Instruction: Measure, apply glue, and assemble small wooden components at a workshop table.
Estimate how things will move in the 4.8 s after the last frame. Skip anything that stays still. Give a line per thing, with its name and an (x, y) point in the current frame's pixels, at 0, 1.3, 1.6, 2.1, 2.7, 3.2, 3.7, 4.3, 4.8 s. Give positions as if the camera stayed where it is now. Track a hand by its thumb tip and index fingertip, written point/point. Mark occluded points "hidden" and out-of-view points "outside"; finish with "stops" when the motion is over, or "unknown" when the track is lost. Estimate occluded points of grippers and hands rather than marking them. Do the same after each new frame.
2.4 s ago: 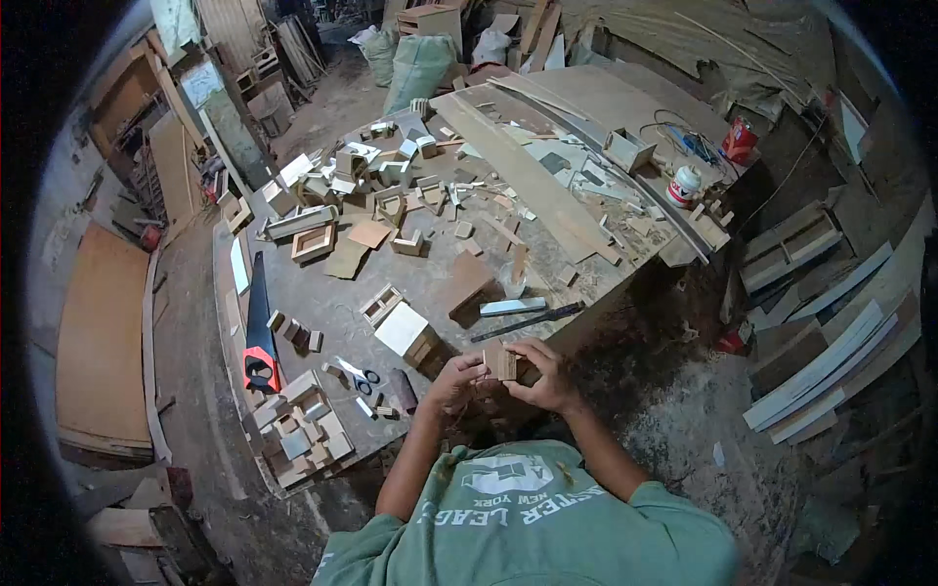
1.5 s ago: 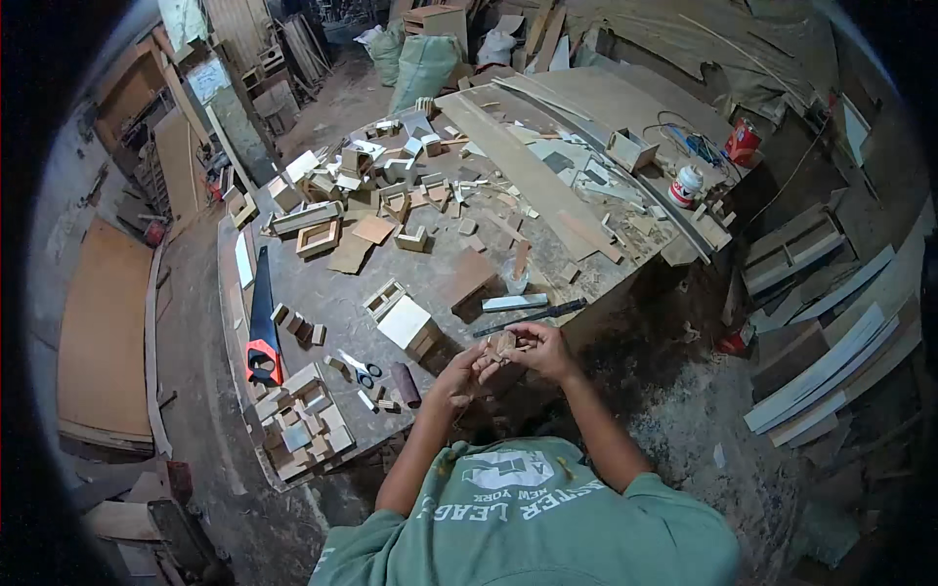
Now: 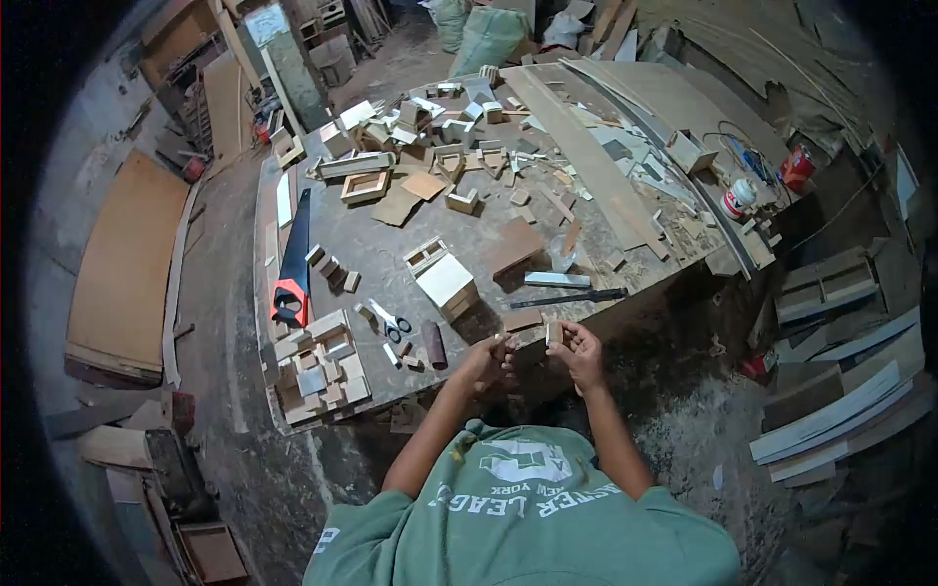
small wooden box assembly: (554, 334) (561, 328) (557, 324) (561, 314) (550, 314) (542, 321) (552, 322) (570, 330) (555, 327)
flat brown rectangular wood piece: (522, 321) (544, 310) (542, 299) (529, 293) (539, 298) (527, 301) (513, 317) (522, 325) (522, 325)
left hand: (500, 337)/(513, 340) (521, 334)/(525, 310) (523, 330)/(527, 302) (528, 322)/(509, 309) (534, 331)/(521, 318) (514, 315)/(510, 320) (511, 326)/(515, 321) (498, 322)/(489, 315) (494, 331)/(487, 318)
right hand: (553, 344)/(557, 323) (556, 343)/(565, 312) (550, 338)/(558, 308) (550, 326)/(564, 299) (539, 324)/(557, 301) (532, 331)/(548, 306) (542, 333)/(555, 307) (555, 340)/(569, 315) (546, 338)/(559, 312)

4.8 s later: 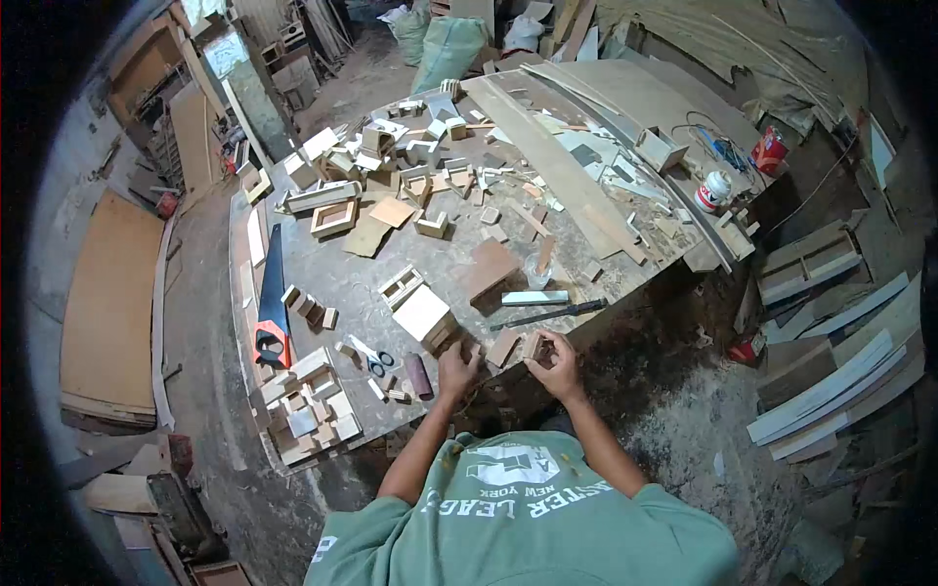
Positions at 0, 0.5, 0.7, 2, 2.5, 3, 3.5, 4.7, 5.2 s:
small wooden box assembly: (536, 349) (514, 348) (512, 347) (517, 338) (515, 340) (516, 340) (518, 337) (509, 341) (504, 342)
left hand: (476, 355)/(467, 342) (488, 347)/(497, 345) (491, 345)/(503, 342) (498, 332)/(510, 332) (499, 330)/(510, 331) (500, 331)/(509, 331) (502, 332)/(510, 328) (493, 341)/(504, 329) (483, 336)/(502, 336)
right hand: (529, 360)/(538, 333) (516, 362)/(523, 332) (516, 362)/(521, 329) (519, 350)/(519, 321) (520, 353)/(520, 325) (520, 354)/(519, 326) (520, 355)/(520, 323) (513, 356)/(517, 320) (509, 357)/(514, 325)

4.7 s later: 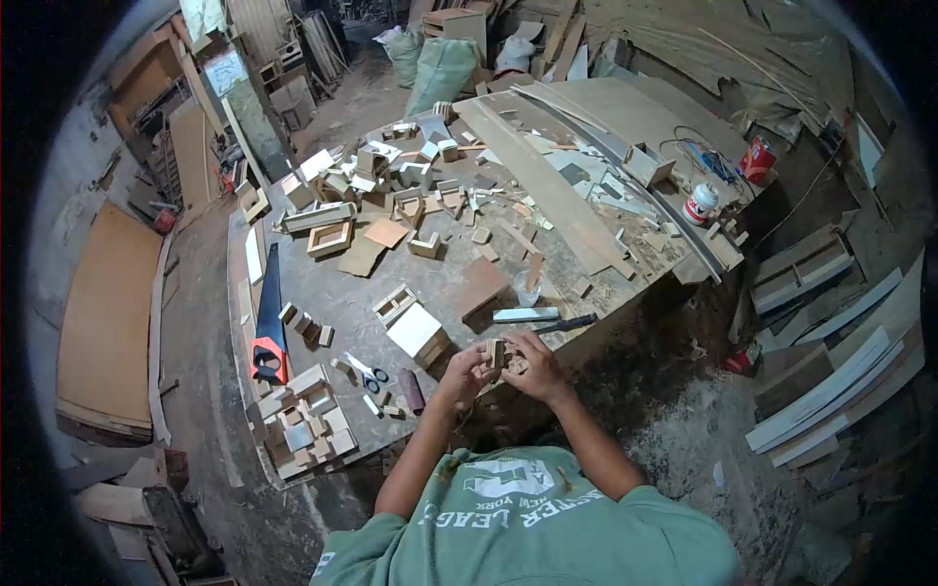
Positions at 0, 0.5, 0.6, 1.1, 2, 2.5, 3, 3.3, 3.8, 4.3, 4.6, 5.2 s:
left hand: (485, 356)/(495, 345) (474, 352)/(493, 351) (474, 351)/(493, 352) (476, 354)/(483, 350) (482, 360)/(485, 357) (482, 362)/(485, 359) stops

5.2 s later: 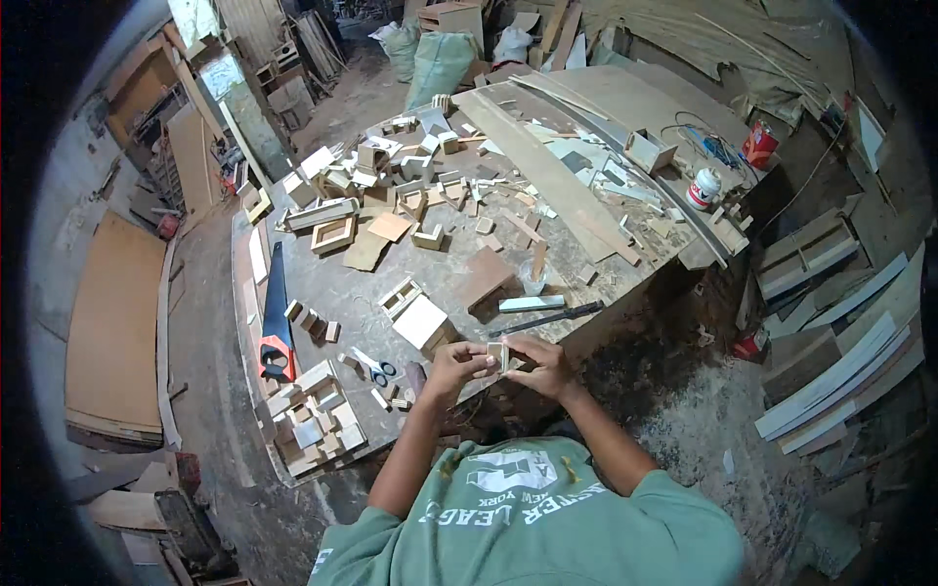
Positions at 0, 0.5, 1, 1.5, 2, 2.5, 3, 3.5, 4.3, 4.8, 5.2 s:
left hand: (489, 359)/(490, 354) (489, 359)/(490, 353) (490, 354)/(498, 345) (501, 365)/(488, 341) (495, 368)/(489, 336) (483, 356)/(483, 344) (485, 356)/(483, 339) (482, 361)/(480, 342) (485, 360)/(477, 338) (491, 358)/(487, 339) (510, 356)/(511, 345)
right hand: (509, 376)/(509, 341) (510, 375)/(509, 341) (512, 371)/(514, 335) (515, 362)/(515, 323) (514, 347)/(508, 340) (521, 339)/(508, 344) (512, 347)/(504, 345) (506, 352)/(500, 349) (506, 351)/(497, 350) (502, 364)/(502, 341) (521, 357)/(521, 339)

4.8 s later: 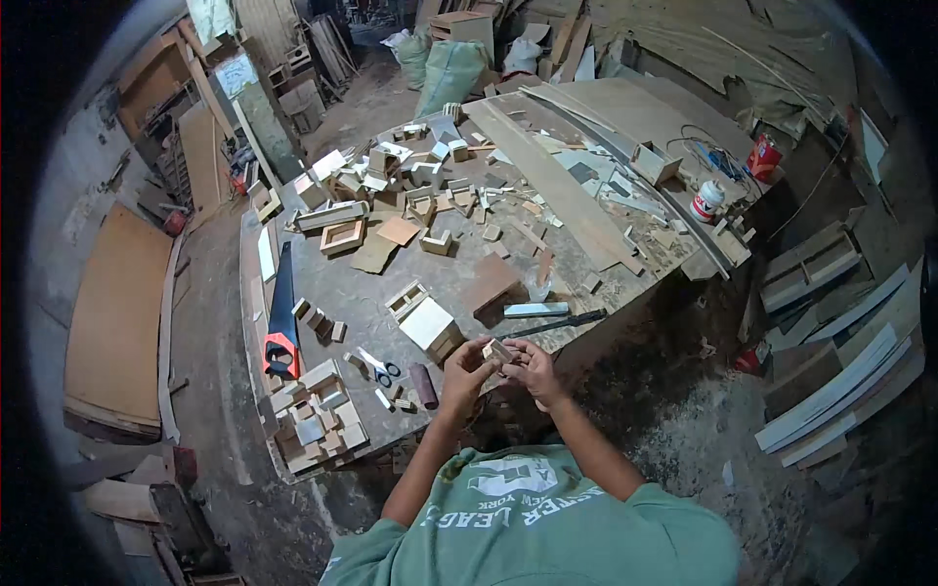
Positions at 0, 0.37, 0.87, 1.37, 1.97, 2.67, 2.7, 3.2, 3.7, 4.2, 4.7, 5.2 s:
small wooden box assembly: (497, 353) (518, 350) (536, 349) (550, 322) (578, 291) (557, 275) (558, 274) (544, 264) stops
thin pale wood sliver: hidden hidden hidden hidden (622, 238) (594, 214) (593, 216) (567, 245) (557, 249) (558, 250) (560, 253) (558, 258)
left hand: (496, 360)/(492, 341) (514, 358)/(515, 348) (529, 347)/(531, 347) (541, 322)/(544, 323) (575, 293)/(573, 288) (557, 276)/(554, 275) (556, 274)/(552, 273) (543, 267)/(536, 262) stops
right hand: (506, 365)/(506, 344) (524, 360)/(525, 342) (544, 365)/(549, 343) (610, 310)/(607, 306) (623, 242)/(627, 244) (603, 215)/(603, 215) (599, 217)/(599, 216) (576, 246)/(572, 238) (563, 252)/(559, 241) (566, 253)/(561, 244) (568, 257)/(562, 249) (568, 260)/(561, 252)

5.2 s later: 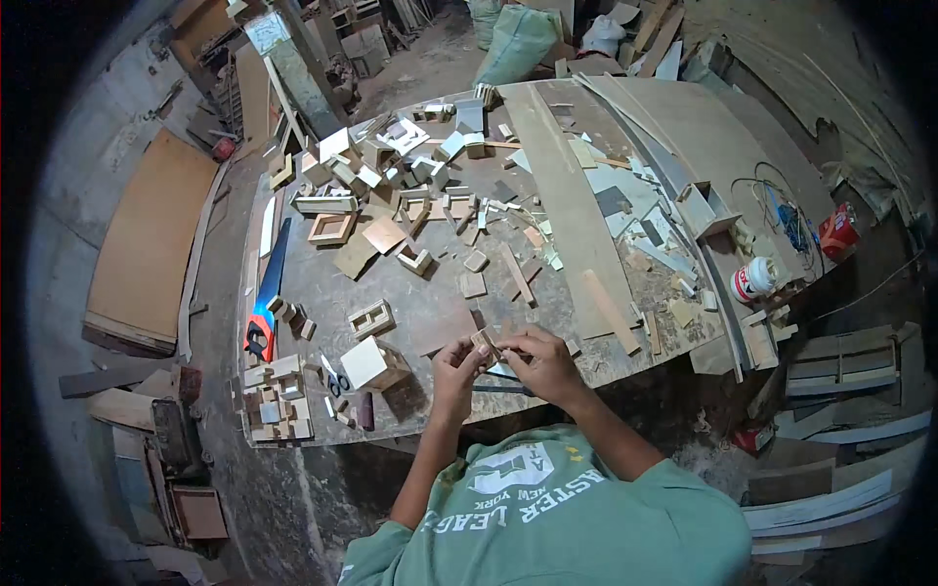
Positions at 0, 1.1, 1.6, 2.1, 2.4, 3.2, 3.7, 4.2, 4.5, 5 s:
left hand: (482, 347)/(484, 341) (472, 345)/(474, 338) (471, 344)/(474, 336) (468, 341)/(472, 338) (466, 343)/(471, 338) (472, 346)/(476, 341) (474, 347)/(479, 342) (462, 352)/(485, 347) (469, 354)/(492, 349) (478, 346)/(498, 351)
right hand: (510, 354)/(504, 343) (507, 356)/(501, 346) (510, 354)/(504, 345) (511, 354)/(505, 342) (510, 360)/(504, 348) (508, 353)/(505, 346) (507, 357)/(504, 346) (516, 343)/(517, 333) (521, 340)/(522, 331) (523, 345)/(514, 337)

